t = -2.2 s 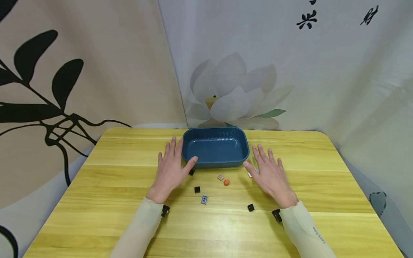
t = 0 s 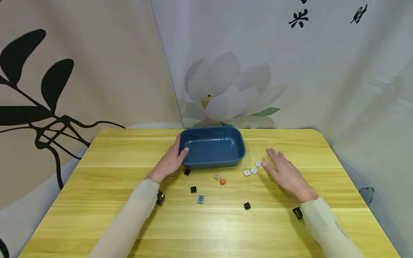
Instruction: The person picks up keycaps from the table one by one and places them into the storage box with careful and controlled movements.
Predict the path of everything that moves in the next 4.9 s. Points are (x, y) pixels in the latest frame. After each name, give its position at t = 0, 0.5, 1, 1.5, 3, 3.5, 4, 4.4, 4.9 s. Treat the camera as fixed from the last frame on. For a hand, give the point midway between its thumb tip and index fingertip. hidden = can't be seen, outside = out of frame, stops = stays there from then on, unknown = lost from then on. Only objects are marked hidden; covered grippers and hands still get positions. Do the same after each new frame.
white keycap: (258, 164) (258, 164) (258, 165) hidden hidden hidden hidden (223, 152) (223, 152)
right hand: (261, 156) (252, 162) (254, 167) (258, 163) (217, 147) (216, 147) (215, 148) (215, 145) (224, 153)

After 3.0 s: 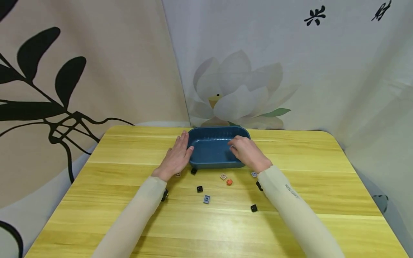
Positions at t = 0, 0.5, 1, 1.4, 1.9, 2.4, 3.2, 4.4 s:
right hand: (225, 147) (223, 147) (222, 148) (222, 145) (232, 153) (238, 182) (246, 209) (249, 207)

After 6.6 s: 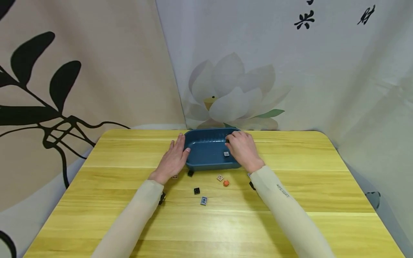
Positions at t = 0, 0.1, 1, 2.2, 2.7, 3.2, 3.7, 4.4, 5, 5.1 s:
right hand: (222, 142) (220, 143) (217, 143) (247, 142) (257, 149) (252, 164) (250, 172) (253, 173) (255, 171) (256, 170)

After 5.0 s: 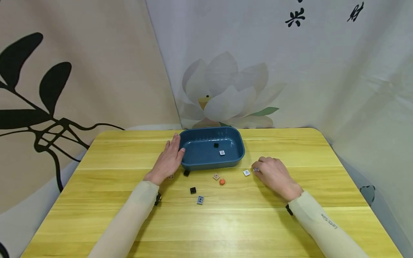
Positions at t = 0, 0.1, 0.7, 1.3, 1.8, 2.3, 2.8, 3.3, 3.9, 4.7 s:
white keycap: (256, 169) (257, 168) (258, 165) (261, 159) (252, 155) (238, 151) (228, 151) (221, 151) (217, 149) (219, 154)
right hand: (250, 169) (251, 168) (253, 165) (255, 159) (245, 155) (231, 153) (221, 151) (214, 152) (210, 150) (221, 144)

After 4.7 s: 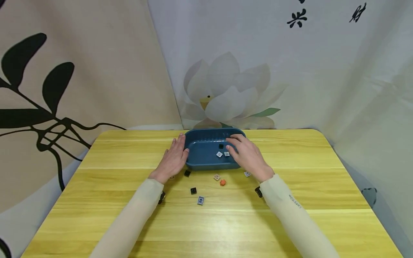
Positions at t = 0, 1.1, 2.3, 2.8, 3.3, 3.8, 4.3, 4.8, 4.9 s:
right hand: (222, 144) (245, 161) (241, 178) (240, 179) (242, 180) (245, 180) (246, 181) (245, 174) (244, 172)

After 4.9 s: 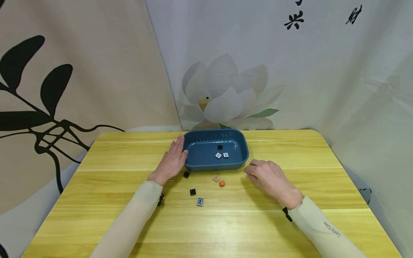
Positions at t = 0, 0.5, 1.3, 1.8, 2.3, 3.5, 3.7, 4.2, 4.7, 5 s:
white keycap: (248, 173) (244, 164) (238, 154) (232, 151) (230, 150) hidden hidden (232, 147) stops
right hand: (242, 173) (239, 165) (231, 156) (225, 152) (223, 151) (220, 152) (220, 150) (221, 150) (213, 163) (207, 174)

